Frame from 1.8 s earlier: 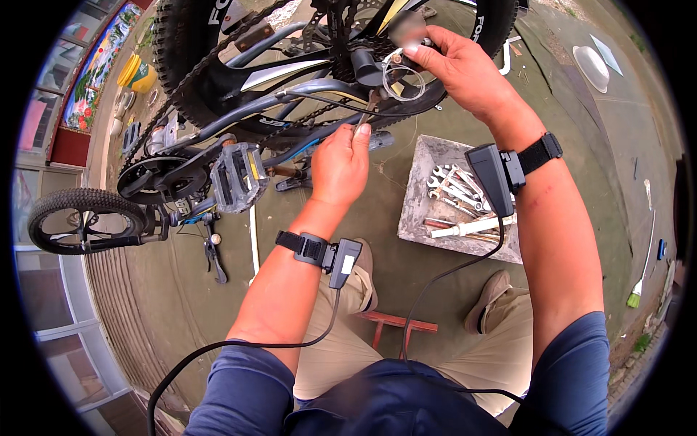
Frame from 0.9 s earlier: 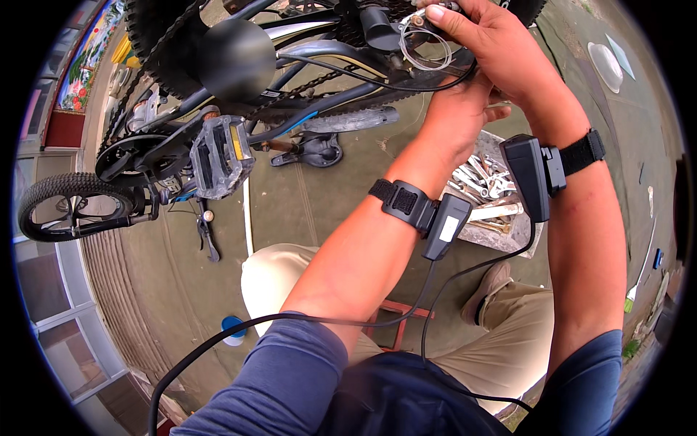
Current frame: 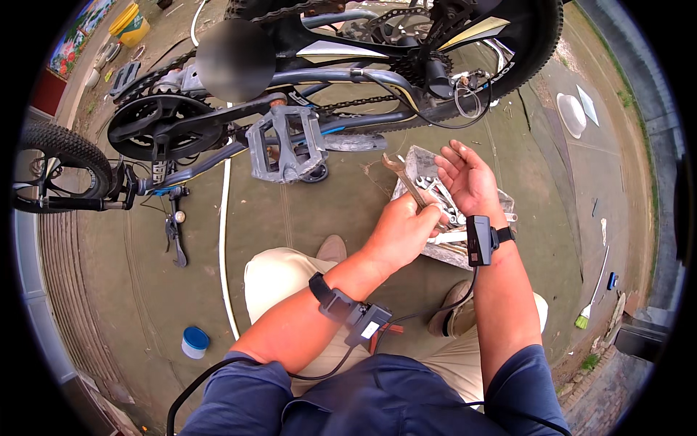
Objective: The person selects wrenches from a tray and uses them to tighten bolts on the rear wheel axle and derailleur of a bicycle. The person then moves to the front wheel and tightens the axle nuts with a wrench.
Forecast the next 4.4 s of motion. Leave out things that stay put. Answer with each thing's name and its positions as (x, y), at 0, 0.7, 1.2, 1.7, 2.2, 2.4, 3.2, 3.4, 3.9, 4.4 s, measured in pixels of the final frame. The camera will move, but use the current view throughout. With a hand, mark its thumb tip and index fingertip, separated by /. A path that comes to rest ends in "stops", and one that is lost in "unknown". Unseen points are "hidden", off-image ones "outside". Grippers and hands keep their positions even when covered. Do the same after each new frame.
rusty open-end wrench: (413, 190) (377, 174) (373, 174) (371, 175) (373, 177) (372, 177) (368, 176) (366, 175) (363, 171) (373, 160)
left hand: (436, 207)/(440, 208) (402, 187)/(410, 177) (394, 183)/(405, 172) (392, 184)/(406, 172) (393, 185)/(407, 173) (391, 184)/(406, 174) (388, 183)/(402, 170) (386, 182)/(400, 170) (382, 179)/(397, 168) unknown
right hand: (464, 147)/(453, 144) (431, 114)/(433, 113) (454, 107)/(433, 110) (445, 100)/(427, 111) (442, 96)/(429, 109) (439, 93)/(429, 106) (429, 95)/(430, 102) (430, 97)/(430, 105) (439, 95)/(426, 108) (444, 94)/(429, 107)

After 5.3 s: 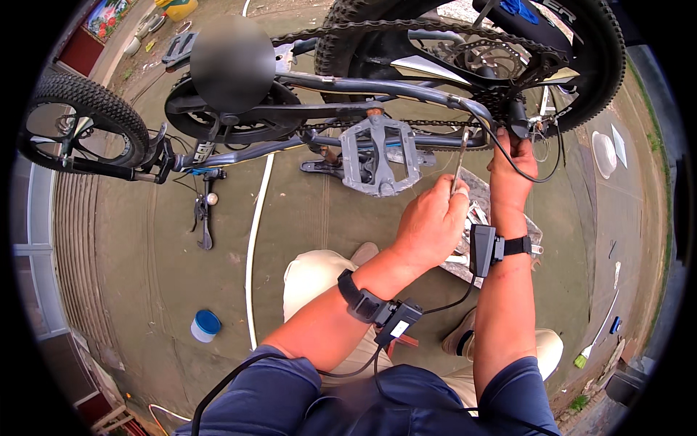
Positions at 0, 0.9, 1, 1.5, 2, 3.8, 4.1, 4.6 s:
rusty open-end wrench: (458, 169) (458, 166) (459, 166) (453, 167) (467, 162) (530, 159) (537, 167) (521, 182)
left hand: (458, 191)/(459, 189) (457, 187)/(459, 187) (458, 187)/(459, 188) (455, 186)/(447, 191) (456, 177)/(446, 173) (525, 167)/(522, 161) (511, 146)/(510, 151) (517, 147)/(511, 152)
right hand: (502, 128)/(501, 134) (506, 131)/(504, 140) (506, 131)/(504, 140) (498, 131)/(500, 137) (509, 146)/(498, 142) (564, 179)/(548, 173) (571, 184)/(553, 175) (549, 214)/(528, 199)

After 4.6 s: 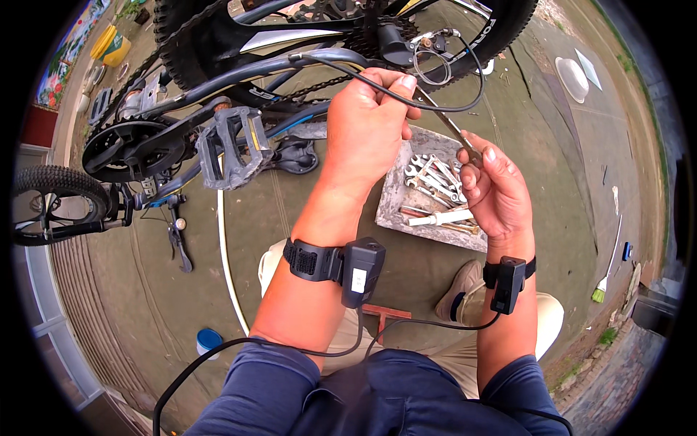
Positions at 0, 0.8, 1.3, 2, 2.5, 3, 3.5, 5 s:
rusty open-end wrench: (444, 119) (416, 145) (390, 140) (368, 106) (373, 98) (370, 94) (393, 99) (365, 88)
left hand: (412, 78)/(412, 88) (404, 86)/(406, 83) (379, 125)/(387, 130) (368, 117)/(361, 109) (373, 108)/(363, 104) (368, 108)/(358, 106) (407, 100)/(408, 104) (364, 103)/(343, 106)
right hand: (491, 148)/(463, 137) (410, 181)/(394, 184) (389, 182)/(371, 194) (488, 198)/(474, 191) (495, 197)/(481, 187) (496, 200)/(481, 191) (500, 205)/(484, 194) (504, 209)/(489, 194)

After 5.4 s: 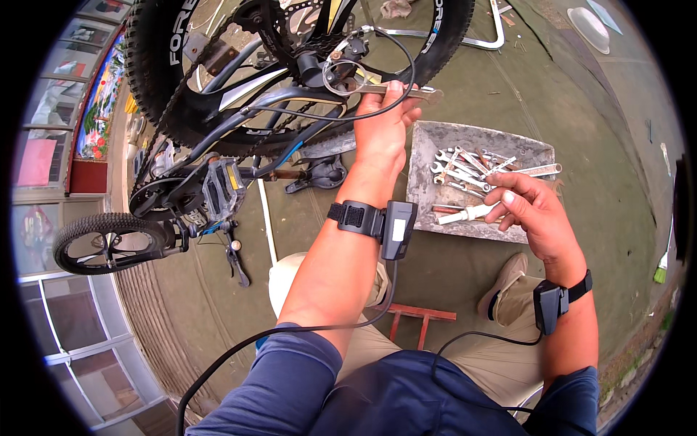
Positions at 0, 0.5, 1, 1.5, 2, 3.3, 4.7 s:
rusty open-end wrench: (392, 92) (426, 147) (497, 257) (635, 248) (490, 235) (305, 358) (367, 221)
left hand: (395, 82)/(402, 86) (435, 146)/(438, 145) (515, 265)/(515, 264) (643, 270)/(634, 269) (515, 263)/(517, 263) (336, 368)/(347, 362) (360, 185)/(364, 190)
right hand: (506, 195)/(490, 184) (533, 155)/(516, 153) unknown

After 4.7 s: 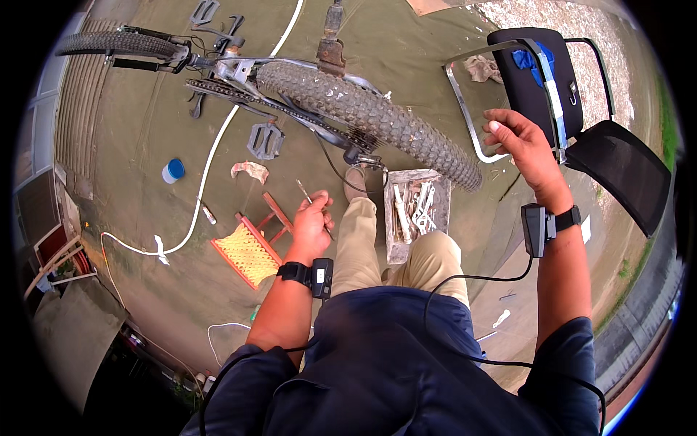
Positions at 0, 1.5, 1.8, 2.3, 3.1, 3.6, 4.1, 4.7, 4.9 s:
rusty open-end wrench: (314, 208) hidden hidden hidden (474, 98) (411, 99) (400, 97) stops
left hand: (324, 194)/(323, 194) (327, 184)/(332, 179) (328, 189)/(335, 181) (322, 208)/(331, 193) (441, 99)/(426, 78) (401, 96)/(393, 80) (391, 91)/(387, 74) (376, 91)/(376, 74) (365, 92)/(362, 72)
right hand: (491, 124)/(487, 118) (380, 99)/(393, 104) (380, 100)/(389, 104) (423, 82)/(422, 87) (497, 119)/(482, 112) (435, 105)/(427, 103) (425, 109)/(422, 110) (420, 109)/(416, 109) (418, 110)/(417, 110)

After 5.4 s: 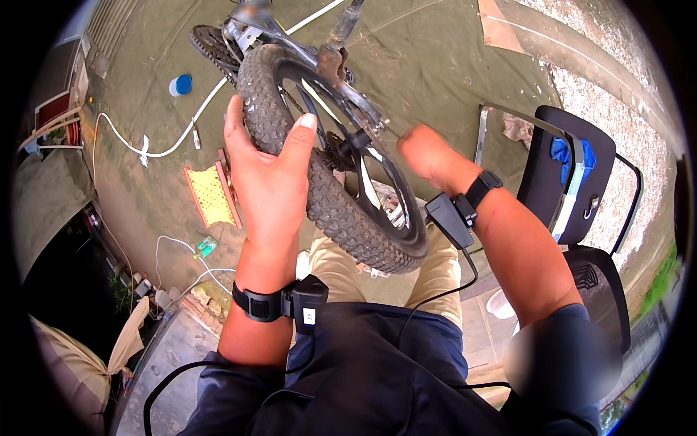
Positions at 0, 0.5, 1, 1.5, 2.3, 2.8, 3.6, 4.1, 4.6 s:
rusty open-end wrench: (396, 135) (396, 136) (401, 137) (389, 137) (391, 139) (393, 143) (396, 147) (399, 140) (419, 129)
left hand: (303, 119)/(250, 97) (296, 112)/(251, 90) (298, 117)/(257, 90) (306, 122)/(268, 92) (287, 98)/(252, 76) (282, 100)/(251, 77) (274, 97)/(246, 72) (266, 98)/(242, 73) (276, 107)/(249, 83)
right hand: (399, 147)/(403, 153) (403, 153)/(403, 159) (400, 149)/(408, 160) (385, 157)/(398, 160) (390, 160)/(396, 167) (394, 163)/(396, 173) (397, 165)/(398, 168) (401, 151)/(402, 147) (425, 140)/(423, 138)

